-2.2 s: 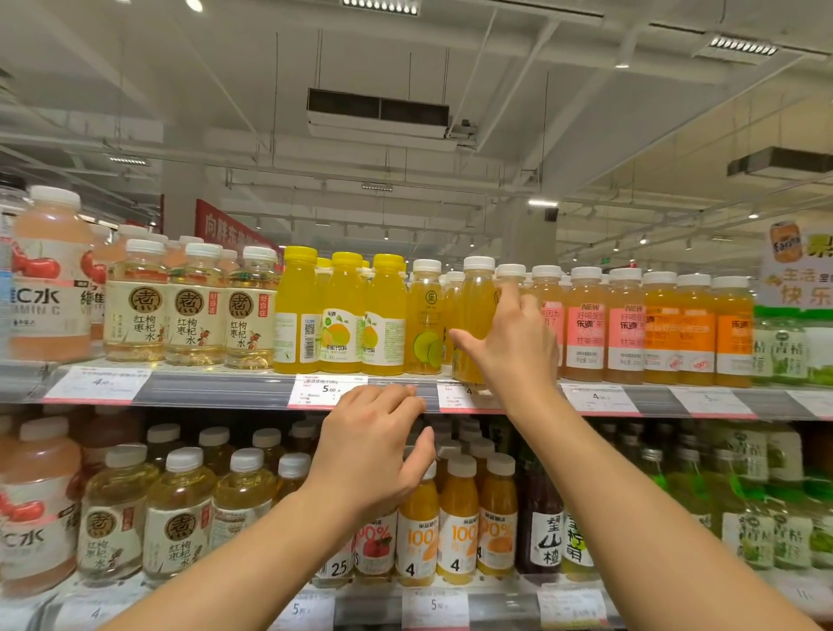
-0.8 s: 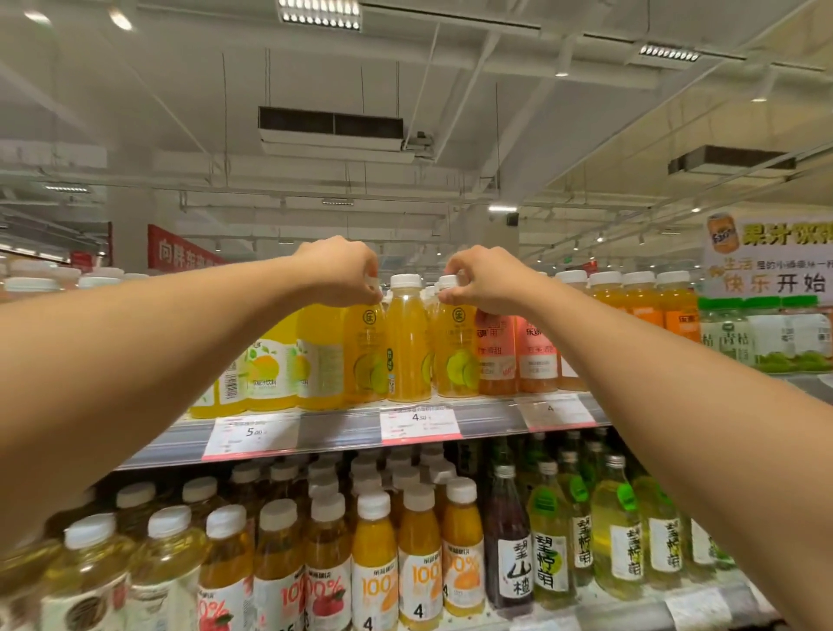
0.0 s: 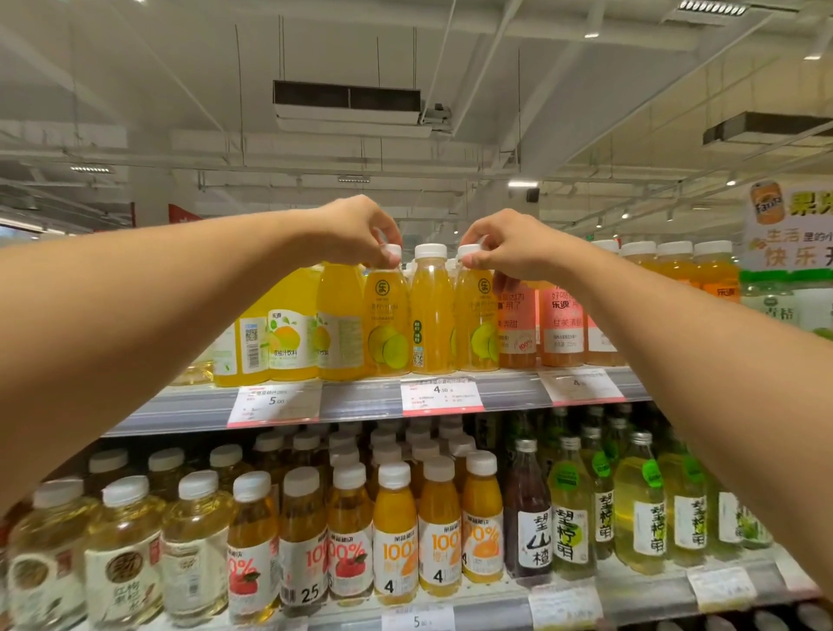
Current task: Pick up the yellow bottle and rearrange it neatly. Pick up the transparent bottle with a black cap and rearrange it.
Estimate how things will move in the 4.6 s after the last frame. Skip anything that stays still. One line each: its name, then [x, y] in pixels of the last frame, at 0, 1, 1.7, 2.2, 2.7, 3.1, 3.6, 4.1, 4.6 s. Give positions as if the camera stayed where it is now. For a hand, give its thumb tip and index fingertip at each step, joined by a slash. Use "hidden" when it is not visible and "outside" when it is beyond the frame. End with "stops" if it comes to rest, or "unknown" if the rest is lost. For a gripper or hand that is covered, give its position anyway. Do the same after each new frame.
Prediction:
left hand: [402, 259]/[401, 250] [401, 338]/[407, 304] [139, 607]/[166, 554] outside outside outside outside outside outside
right hand: [464, 257]/[463, 250] [443, 320]/[442, 277] [213, 571]/[218, 533] outside outside outside outside outside outside

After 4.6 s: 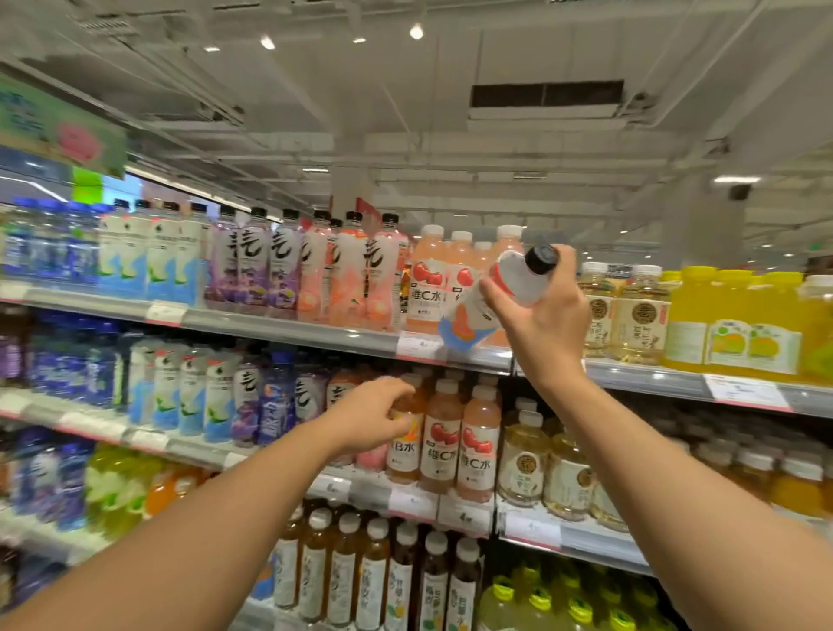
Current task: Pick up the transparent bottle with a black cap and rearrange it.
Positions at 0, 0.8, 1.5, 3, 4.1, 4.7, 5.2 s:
clear black-capped bottle with grapefruit label: [495, 299] [409, 508] [299, 506] [250, 520] [212, 528] [224, 535] [232, 530]
pink vitamin C water bottle: hidden hidden [205, 527] [207, 550] [104, 545] [108, 552] [136, 550]
left hand: [412, 418]/[413, 382] [261, 574]/[270, 563] [170, 532]/[189, 514] [214, 537]/[218, 513] [104, 529]/[103, 506] [116, 533]/[115, 515] [153, 519]/[150, 503]
right hand: [481, 277]/[532, 261] [408, 498]/[469, 466] [277, 494]/[320, 483] [235, 505]/[274, 488] [199, 514]/[226, 493] [222, 511]/[244, 505] [181, 553]/[186, 535]

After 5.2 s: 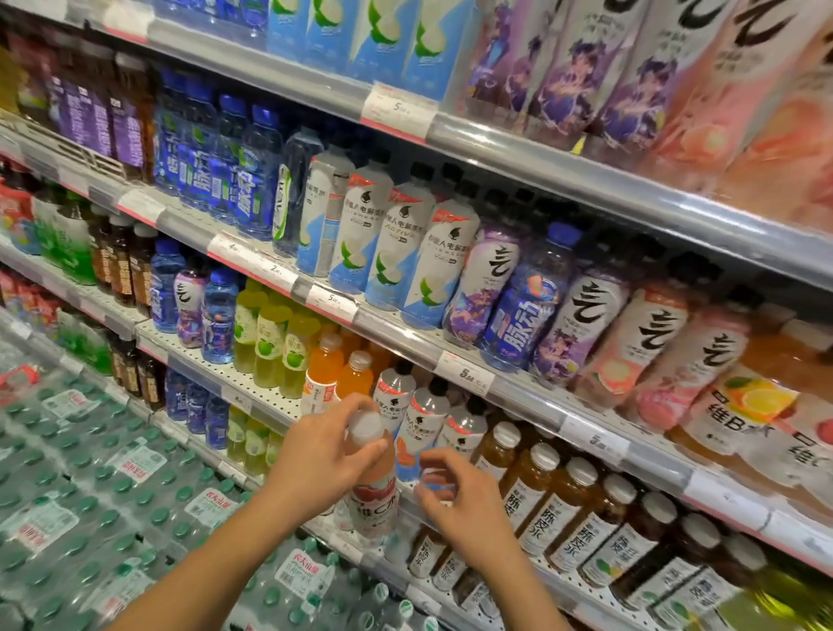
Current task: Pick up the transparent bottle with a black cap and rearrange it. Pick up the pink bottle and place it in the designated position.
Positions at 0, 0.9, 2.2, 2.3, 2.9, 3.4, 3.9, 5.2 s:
pink vitamin C water bottle: [372, 476] [703, 612] outside outside outside outside outside outside
left hand: [388, 440]/[380, 415] [817, 601]/[768, 525] outside/[826, 323] outside/[826, 324] outside outside outside outside
right hand: [416, 483]/[414, 457] [676, 620]/[710, 574] outside outside outside outside outside outside

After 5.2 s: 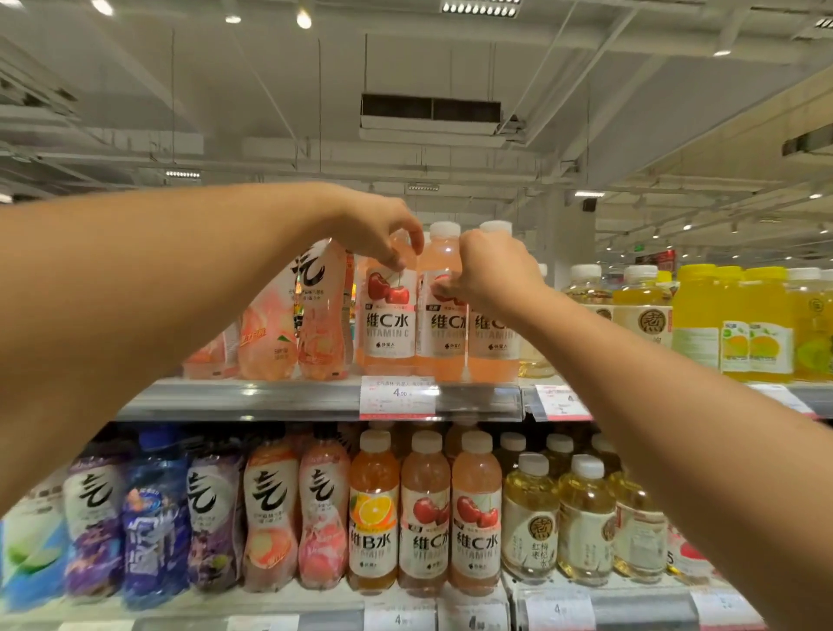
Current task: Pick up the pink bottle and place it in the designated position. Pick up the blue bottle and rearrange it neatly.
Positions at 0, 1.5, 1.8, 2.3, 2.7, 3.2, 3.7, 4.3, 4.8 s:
blue Mizone bottle: [155, 518] [155, 518] [155, 518] [155, 518] [155, 518] [146, 520] [154, 515] [115, 540] outside
left hand: [405, 265]/[422, 250] [234, 521]/[241, 482] outside/[119, 607] outside outside/[48, 593] outside/[49, 605] outside/[50, 613] outside/[61, 609] outside/[62, 604]
right hand: [433, 283]/[461, 270] [303, 599]/[297, 531] outside/[208, 608] [60, 594]/[102, 520] [98, 484]/[149, 407] [96, 489]/[154, 424] [116, 474]/[172, 427] [60, 537]/[117, 486] outside

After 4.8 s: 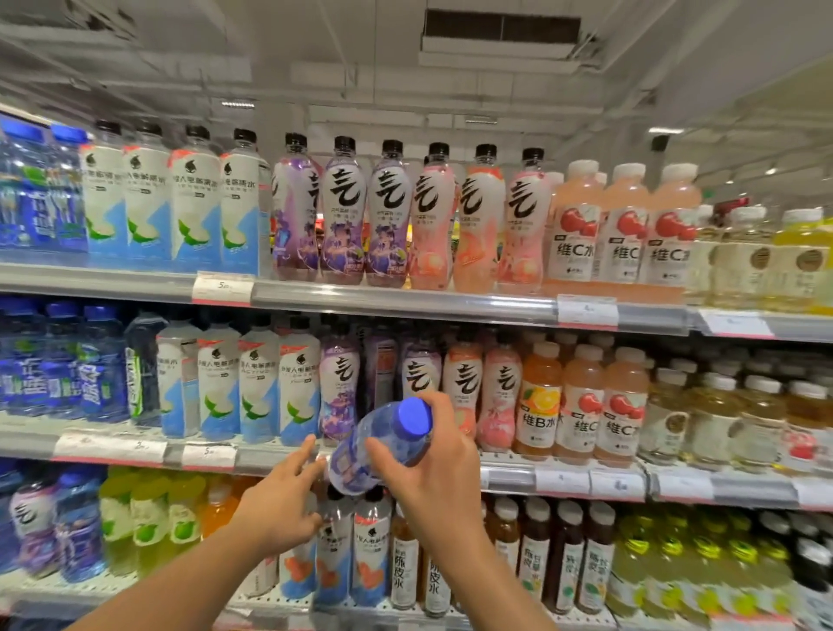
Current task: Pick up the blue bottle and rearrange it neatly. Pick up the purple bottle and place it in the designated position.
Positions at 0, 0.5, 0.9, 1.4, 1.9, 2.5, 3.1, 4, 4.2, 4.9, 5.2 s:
blue Mizone bottle: [377, 446] [269, 465] [124, 472] [74, 487] [80, 481] [31, 497] outside [25, 524] [28, 525] [34, 515] [34, 515]
purple sparkling water bottle: [36, 523] [36, 523] [36, 523] [36, 523] [35, 528] [7, 530] outside outside outside outside [78, 524]
left hand: [329, 508]/[333, 443] [284, 509]/[308, 460] [75, 529]/[113, 513] outside/[9, 517] [34, 496]/[36, 471] [4, 511]/outside outside outside outside outside [70, 460]/[79, 455]
right hand: [366, 440]/[402, 408] [236, 459]/[285, 418] [83, 465]/[115, 430] [39, 478]/[61, 441] [43, 473]/[79, 436] outside/[33, 456] outside [9, 497]/[40, 480] [10, 496]/[39, 481] outside [30, 541]/[104, 481]

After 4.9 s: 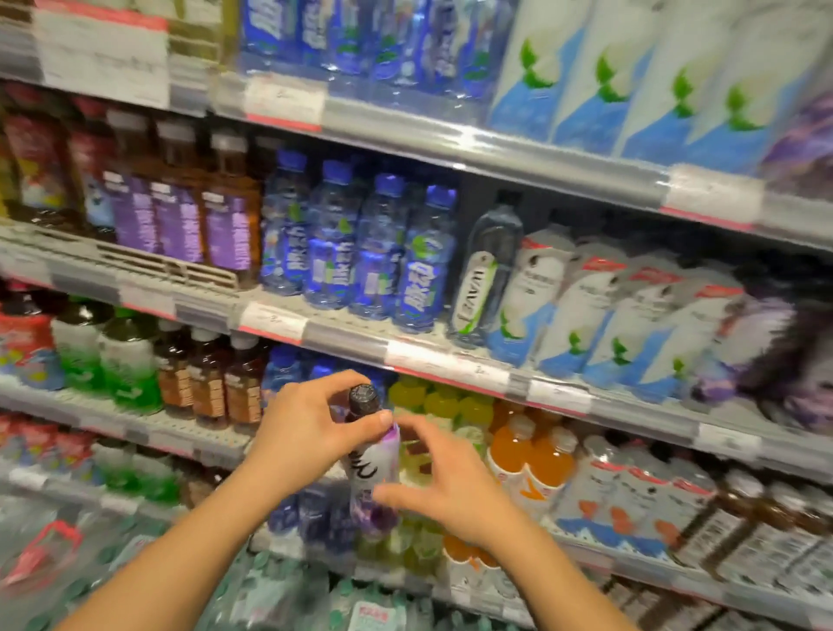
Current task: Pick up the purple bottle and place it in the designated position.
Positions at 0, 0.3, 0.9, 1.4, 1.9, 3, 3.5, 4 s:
purple sparkling water bottle: [372, 463] [564, 488] outside outside [818, 362] [822, 362] outside outside
left hand: [395, 418]/[373, 405] [608, 427]/[562, 407] [795, 471]/[768, 430] [720, 488]/[708, 417] [711, 502]/[715, 424] [712, 508]/[700, 426] [822, 328]/[830, 286] [777, 336]/[789, 279]
right hand: [369, 491]/[386, 423] [541, 507]/[556, 434] outside outside [803, 364]/outside [814, 346]/outside outside outside

